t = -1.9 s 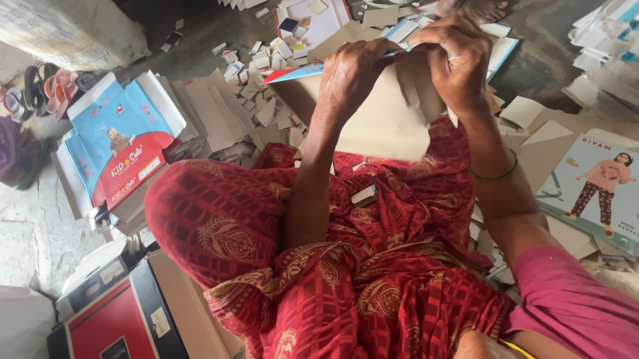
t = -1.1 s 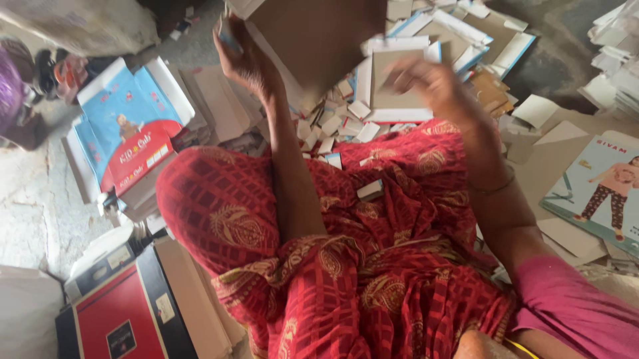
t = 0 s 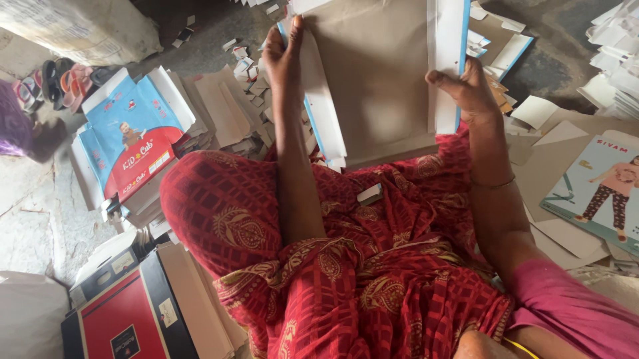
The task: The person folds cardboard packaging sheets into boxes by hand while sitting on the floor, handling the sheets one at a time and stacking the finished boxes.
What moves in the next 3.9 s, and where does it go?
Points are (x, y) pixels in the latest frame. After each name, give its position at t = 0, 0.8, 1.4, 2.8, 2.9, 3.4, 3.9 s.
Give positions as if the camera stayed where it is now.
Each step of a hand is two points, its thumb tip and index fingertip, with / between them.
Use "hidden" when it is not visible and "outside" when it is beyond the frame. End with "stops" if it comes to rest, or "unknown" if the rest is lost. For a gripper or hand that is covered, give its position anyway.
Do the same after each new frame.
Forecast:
blue and red Kid Cub cardboard box sheet: (379, 78) (389, 65) (420, 42) (390, 55) (394, 55) (382, 37) (388, 56)
left hand: (297, 24)/(292, 18) (298, 41)/(307, 38) (352, 64)/(330, 58) (325, 53)/(321, 44) (323, 52)/(319, 42) (291, 41)/(281, 36) (250, 58)/(273, 46)
right hand: (425, 79)/(430, 63) (457, 55)/(464, 52) (463, 42)/(485, 30) (484, 30)/(494, 18) (485, 30)/(508, 15) (485, 30)/(499, 23) (457, 88)/(459, 86)

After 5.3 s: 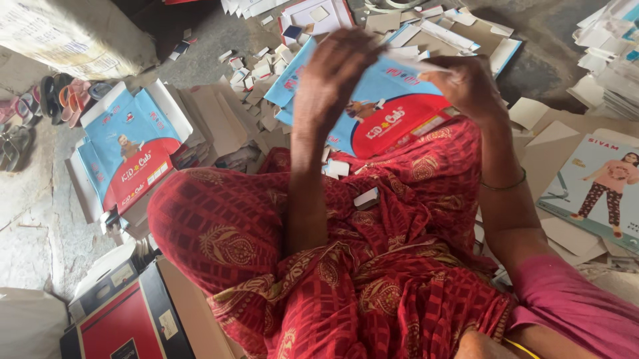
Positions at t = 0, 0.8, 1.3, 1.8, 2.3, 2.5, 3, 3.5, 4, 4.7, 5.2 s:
blue and red Kid Cub cardboard box sheet: (369, 100) (431, 62) (396, 64) (461, 55) (436, 42) (445, 24) (462, 60) (372, 46) (361, 42) (373, 7) (378, 30)
left hand: (365, 66)/(368, 47) (376, 85)/(365, 44) (370, 62)/(382, 56) (349, 81)/outside (347, 74)/(336, 54) (347, 55)/(337, 38) (403, 25)/(399, 11) (302, 60)/(296, 54) (305, 87)/(299, 82) (309, 54)/(303, 46) (320, 60)/(313, 54)
right hand: (425, 80)/(420, 71) (510, 55)/(516, 49) (498, 105)/(502, 77) (545, 102)/(557, 79) (502, 85)/(509, 69) (516, 86)/(538, 56) (542, 93)/(569, 75) (461, 68)/(460, 52) (448, 59)/(418, 55) (425, 80)/(426, 74) (432, 77)/(458, 69)

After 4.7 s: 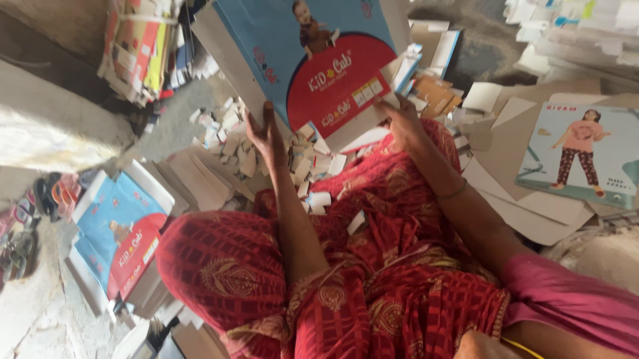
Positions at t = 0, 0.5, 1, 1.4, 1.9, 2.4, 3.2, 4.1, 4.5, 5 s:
blue and red Kid Cub cardboard box sheet: (315, 50) (331, 65) (331, 95) (340, 69) (288, 16) (228, 46) (119, 214) (126, 256) (114, 248) (108, 234)
blue and red Kid Cub cardboard box sheet: (356, 123) (356, 123) (356, 123) (356, 123) (356, 123) (356, 123) (356, 123) (356, 123) (352, 109) (365, 102)
left hand: (265, 105)/(258, 98) (277, 107)/(270, 102) (280, 116)/(270, 109) (281, 92)/(268, 80) (189, 12)/outside (123, 93)/(126, 63) (122, 245)/(104, 236) (142, 296)/(122, 320) (111, 300)/(81, 310) (206, 186)/(188, 169)
right hand: (379, 101)/(380, 94) (385, 97)/(409, 83) (377, 103)/(390, 96) (381, 100)/(393, 92) (382, 49)/(373, 39) (322, 56)/(325, 31) (213, 151)/(203, 133) (320, 139)/(314, 121) (377, 92)/(377, 77) (393, 96)/(401, 85)

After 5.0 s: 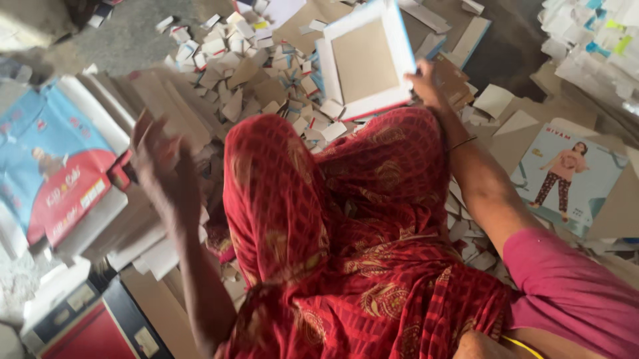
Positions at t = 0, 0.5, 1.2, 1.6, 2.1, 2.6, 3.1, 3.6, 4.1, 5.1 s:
blue and red Kid Cub cardboard box sheet: (364, 60) (290, 29) (384, 55) (397, 51) (359, 108) (289, 129) (333, 97) (357, 86) (356, 120) (359, 89)
left hand: (184, 143)/(163, 120) (293, 66)/(290, 55) (334, 90)/(326, 79) (327, 99)/(317, 83) (267, 88)/(256, 88) (212, 98)/(207, 93) (173, 117)/(153, 98) (329, 165)/(343, 135) (324, 156)/(327, 143) (317, 153)/(293, 157)
right hand: (401, 61)/(412, 48) (345, 148)/(320, 125) (449, 92)/(452, 78) (466, 82)/(468, 78) (441, 143)/(449, 110) (380, 167)/(376, 161) (406, 123)/(399, 128) (443, 109)/(443, 104) (424, 120)/(422, 107) (453, 97)/(452, 79)

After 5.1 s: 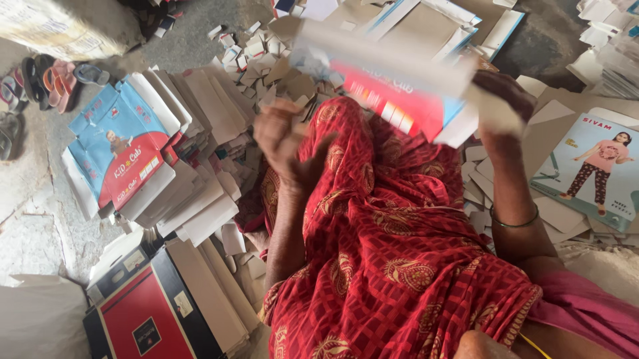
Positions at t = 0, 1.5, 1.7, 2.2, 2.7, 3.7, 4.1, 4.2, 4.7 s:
blue and red Kid Cub cardboard box sheet: (389, 85) (427, 50) (414, 47) (487, 16) (432, 36) (353, 127) (282, 141) (279, 146) (289, 117)
left hand: (342, 132)/(320, 129) (335, 138)/(337, 112) (315, 130)/(330, 119) (290, 106)/(280, 96) (366, 121)/(368, 110) (299, 89)/(299, 75) (366, 143)/(367, 131) (366, 148)/(367, 137) (258, 105)/(255, 99)
right hand: (479, 91)/(478, 74) (493, 74)/(503, 71) (478, 79)/(489, 72) (532, 67)/(558, 64) (487, 81)/(492, 78) (467, 122)/(433, 92) (395, 188)/(373, 146) (380, 194)/(365, 149) (380, 160)/(393, 135)

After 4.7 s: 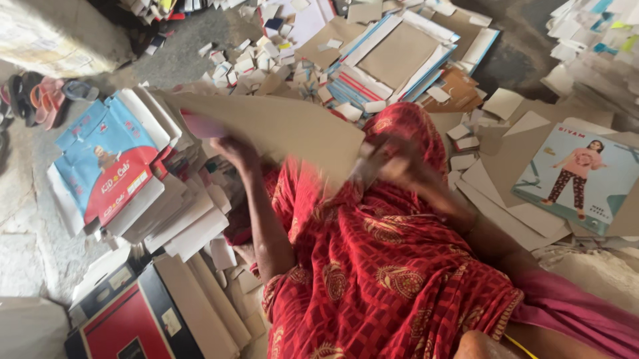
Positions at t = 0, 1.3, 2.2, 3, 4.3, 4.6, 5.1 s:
blue and red Kid Cub cardboard box sheet: (275, 130) (402, 103) (393, 106) (352, 126) (267, 96) (255, 82) (273, 169)
left hand: (244, 120)/(241, 114) (235, 113)/(237, 93) (388, 204)/(404, 194) (299, 155)/(312, 149) (197, 153)/(204, 145) (186, 147)/(175, 145) (181, 144)/(168, 113)
right hand: (366, 166)/(377, 141) (501, 83)/(497, 77) (457, 108)/(449, 104) (418, 130)/(419, 118) (496, 45)/(494, 17) (423, 98)/(437, 44) (348, 191)/(337, 190)

